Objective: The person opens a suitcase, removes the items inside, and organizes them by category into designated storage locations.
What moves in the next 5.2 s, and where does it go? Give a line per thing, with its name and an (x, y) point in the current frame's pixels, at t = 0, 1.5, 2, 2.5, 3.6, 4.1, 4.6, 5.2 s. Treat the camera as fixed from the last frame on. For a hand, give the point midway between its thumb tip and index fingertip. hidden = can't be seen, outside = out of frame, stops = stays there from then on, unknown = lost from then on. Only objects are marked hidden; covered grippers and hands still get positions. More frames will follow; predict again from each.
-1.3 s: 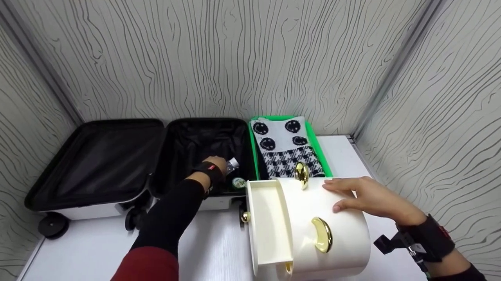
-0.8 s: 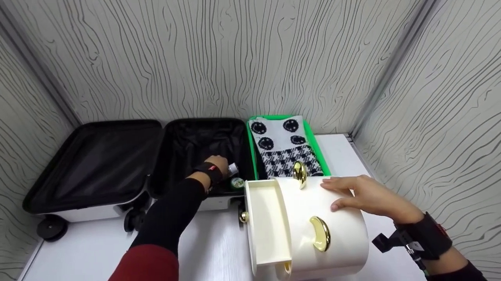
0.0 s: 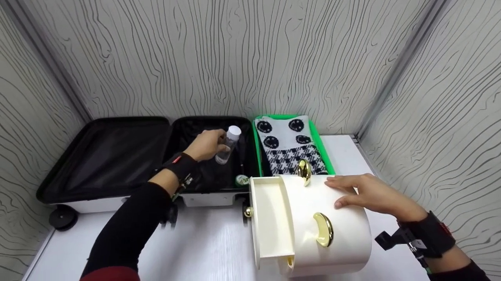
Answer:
clear bottle with white cap: (228, 145) (279, 224) (276, 228) (275, 212) hidden hidden hidden hidden
left hand: (235, 152) (283, 219) (283, 221) (265, 206) (274, 218) (287, 218) (285, 230) (274, 232)

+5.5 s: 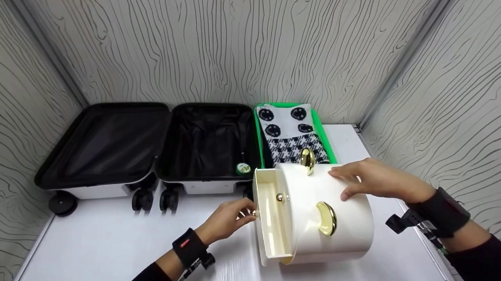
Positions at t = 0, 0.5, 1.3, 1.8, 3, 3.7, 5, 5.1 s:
small round green jar: (243, 168) (243, 168) (243, 168) (244, 167) (245, 151) (260, 168) (271, 202) (271, 202)
left hand: (263, 221) (261, 221) (251, 170) (249, 170) (251, 160) (270, 176) (271, 207) (271, 207)

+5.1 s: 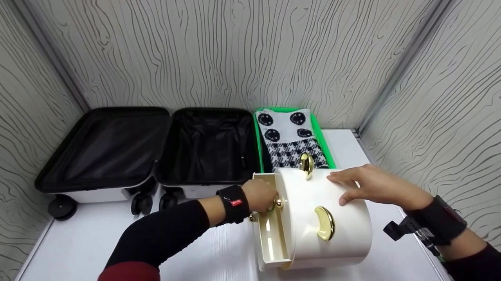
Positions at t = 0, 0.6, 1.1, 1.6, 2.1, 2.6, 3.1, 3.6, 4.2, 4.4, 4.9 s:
left hand: (270, 211) (269, 203) (260, 202) (257, 222) (269, 225) (281, 225) (278, 231) (277, 236) (263, 238) (262, 238) (250, 200)

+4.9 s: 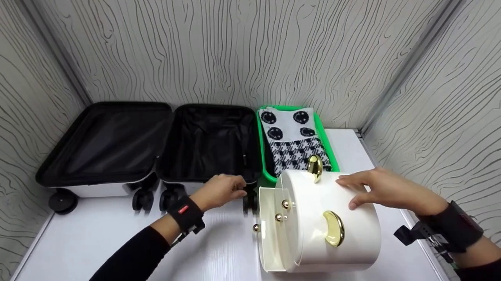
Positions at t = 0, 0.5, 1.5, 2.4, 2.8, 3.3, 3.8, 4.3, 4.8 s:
black lipstick tube with gold band: (244, 158) hidden hidden hidden (249, 146) (266, 181) (268, 199) (265, 206) hidden
left hand: (252, 199) (249, 168) (250, 167) (254, 160) (257, 156) (272, 185) (277, 219) (272, 228) (274, 240)

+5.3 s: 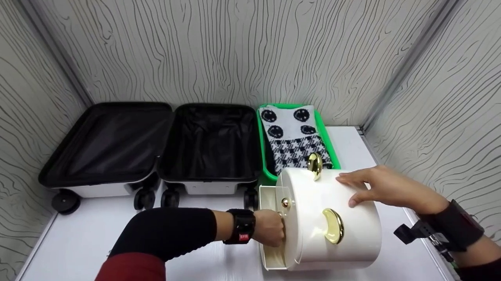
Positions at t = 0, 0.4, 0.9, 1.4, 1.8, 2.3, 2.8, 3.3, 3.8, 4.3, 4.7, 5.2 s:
white cosmetic organizer with drawers and gold handles: (326, 219) (326, 218) (326, 218) (326, 218) (326, 218) (326, 218) (328, 219) (328, 218) (328, 219) (328, 218) (337, 218) (358, 217)
left hand: (276, 243) (275, 244) (271, 231) (258, 224) (264, 238) (267, 234) (279, 234) (284, 232) (284, 215) (309, 227) (322, 229) (351, 226)
right hand: (349, 197) (348, 197) (348, 198) (348, 197) (348, 197) (348, 197) (348, 198) (348, 197) (343, 187) (319, 171) (326, 173) (348, 172)

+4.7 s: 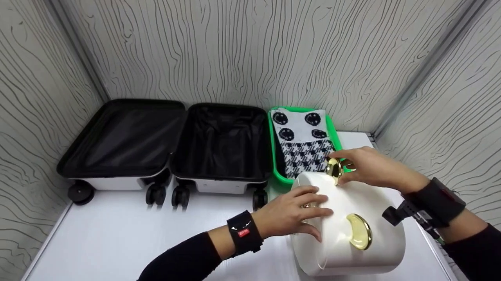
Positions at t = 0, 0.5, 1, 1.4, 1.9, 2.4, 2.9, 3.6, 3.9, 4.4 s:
white cosmetic organizer with drawers and gold handles: (348, 222) (370, 222) (388, 221) (393, 223) (392, 220) (396, 213) (394, 209) (398, 198) (402, 187) (398, 181)
left hand: (333, 232) (363, 231) (390, 230) (372, 196) (377, 191) (388, 188) (324, 178) (248, 183) stops
right hand: (339, 177) (361, 177) (383, 175) (384, 174) (389, 173) (391, 162) (397, 163) (400, 159) (403, 153) (397, 147)

